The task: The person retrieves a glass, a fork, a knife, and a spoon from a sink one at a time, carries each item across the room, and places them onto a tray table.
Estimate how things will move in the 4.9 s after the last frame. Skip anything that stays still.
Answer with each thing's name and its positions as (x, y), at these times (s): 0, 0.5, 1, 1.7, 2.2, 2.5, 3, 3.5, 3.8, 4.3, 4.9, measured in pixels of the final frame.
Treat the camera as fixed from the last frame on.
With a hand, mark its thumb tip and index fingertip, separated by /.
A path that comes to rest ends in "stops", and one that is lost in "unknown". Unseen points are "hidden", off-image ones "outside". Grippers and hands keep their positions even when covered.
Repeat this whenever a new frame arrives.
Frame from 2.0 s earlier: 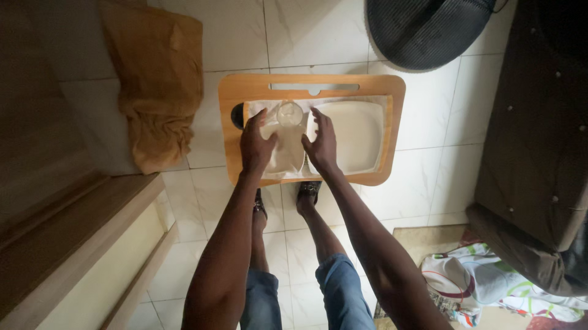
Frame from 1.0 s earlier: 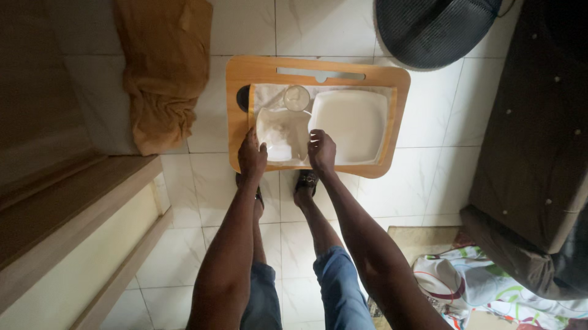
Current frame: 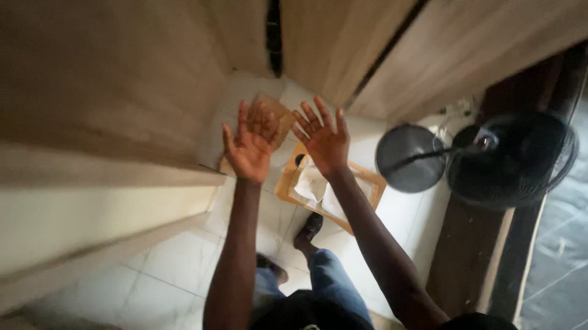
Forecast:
left hand: (223, 126)/(243, 102) outside/(8, 261) outside outside outside outside outside outside outside outside outside
right hand: (341, 111)/(316, 99) (147, 194)/(107, 197) outside outside outside outside outside outside outside outside outside

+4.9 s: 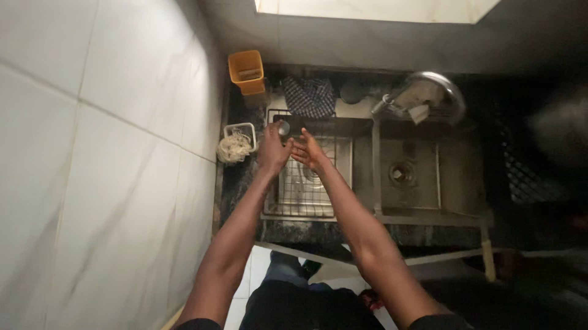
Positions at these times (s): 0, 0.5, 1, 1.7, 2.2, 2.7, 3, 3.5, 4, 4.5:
clear drinking glass: (282, 128) (289, 136) (291, 142) (363, 144) (474, 226) outside outside outside outside outside
left hand: (291, 140)/(280, 122) (289, 139)/(283, 121) (299, 138)/(287, 128) (364, 146)/(357, 129) (473, 231)/(471, 204) outside outside outside outside outside
right hand: (304, 129)/(301, 136) (293, 129)/(286, 137) (294, 130)/(288, 137) (360, 155)/(373, 135) (472, 242)/(489, 223) outside outside outside outside outside

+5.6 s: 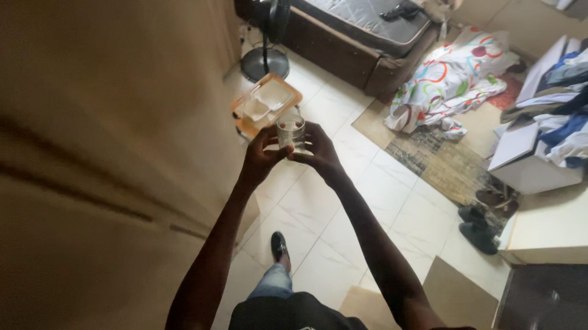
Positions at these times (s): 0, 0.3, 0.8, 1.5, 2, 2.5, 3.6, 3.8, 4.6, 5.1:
clear drinking glass: (291, 134) (291, 101) (292, 65) (280, 20) (249, 14) (227, 18) (237, 90) (240, 98) (244, 107) (245, 108)
left hand: (290, 149)/(282, 129) (290, 115)/(283, 97) (292, 75)/(285, 65) (285, 29)/(273, 23) (253, 19)/(240, 15) (230, 23)/(220, 19) (240, 94)/(231, 88) (243, 102)/(234, 97) (247, 109)/(239, 105) (248, 111)/(240, 106)
right hand: (289, 157)/(297, 126) (288, 119)/(297, 94) (290, 77)/(298, 60) (284, 28)/(284, 15) (253, 21)/(250, 8) (231, 23)/(229, 12) (242, 92)/(235, 85) (245, 101)/(237, 94) (249, 108)/(241, 103) (250, 108)/(242, 102)

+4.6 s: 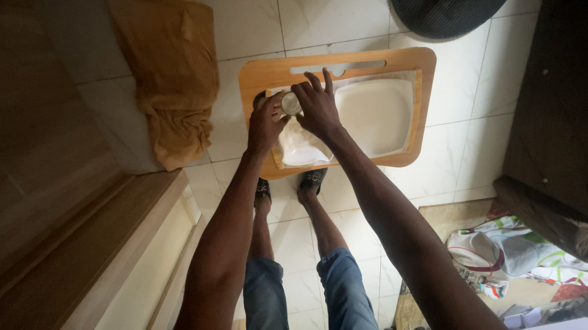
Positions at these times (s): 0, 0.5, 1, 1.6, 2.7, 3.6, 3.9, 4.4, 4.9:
left hand: (291, 118)/(283, 91) (291, 120)/(284, 95) (286, 122)/(275, 92) (215, 169)/(264, 85) unknown
right hand: (299, 114)/(294, 88) (300, 117)/(295, 92) (300, 122)/(312, 77) (482, 127)/(406, 80) unknown

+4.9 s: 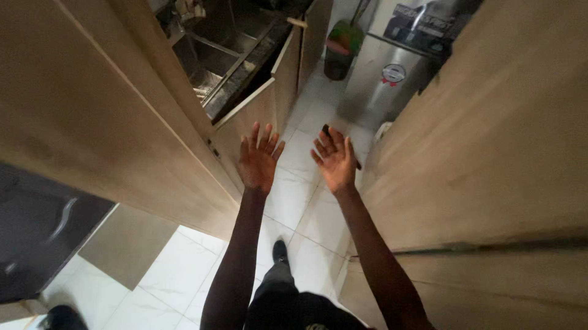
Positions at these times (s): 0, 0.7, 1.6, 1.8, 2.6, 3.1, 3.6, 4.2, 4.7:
metal fork: hidden (191, 89) (191, 89) (191, 89) (191, 89) (192, 97) (188, 83) (229, 29) (297, 27)
left hand: (244, 141)/(258, 125) (230, 87)/(243, 77) (204, 52)/(209, 43) (196, 57)/(200, 50) (183, 84)/(183, 88) (182, 96)/(179, 94) (177, 75)/(174, 77) (221, 29)/(224, 31) (292, 32)/(294, 32)
right hand: (349, 139)/(331, 130) (318, 83)/(304, 77) (267, 23)/(252, 26) (249, 22)/(236, 27) (195, 83)/(194, 86) (201, 99)/(199, 96) (194, 91)/(196, 90) (230, 27)/(230, 31) (300, 24)/(300, 27)

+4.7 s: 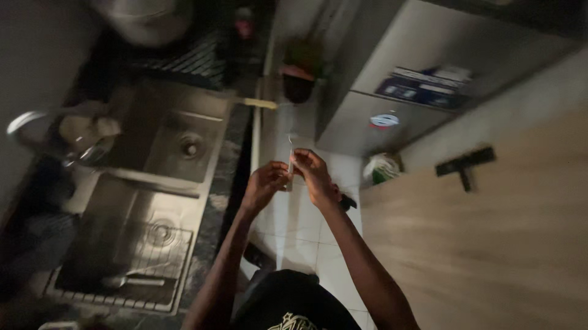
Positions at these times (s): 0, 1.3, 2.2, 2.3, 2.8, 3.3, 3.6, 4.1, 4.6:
metal fork: (290, 161) outside outside outside outside outside outside outside outside
left hand: (288, 178)/(288, 169) outside outside outside outside outside outside outside outside
right hand: (295, 158)/(293, 154) outside outside outside outside outside outside outside outside

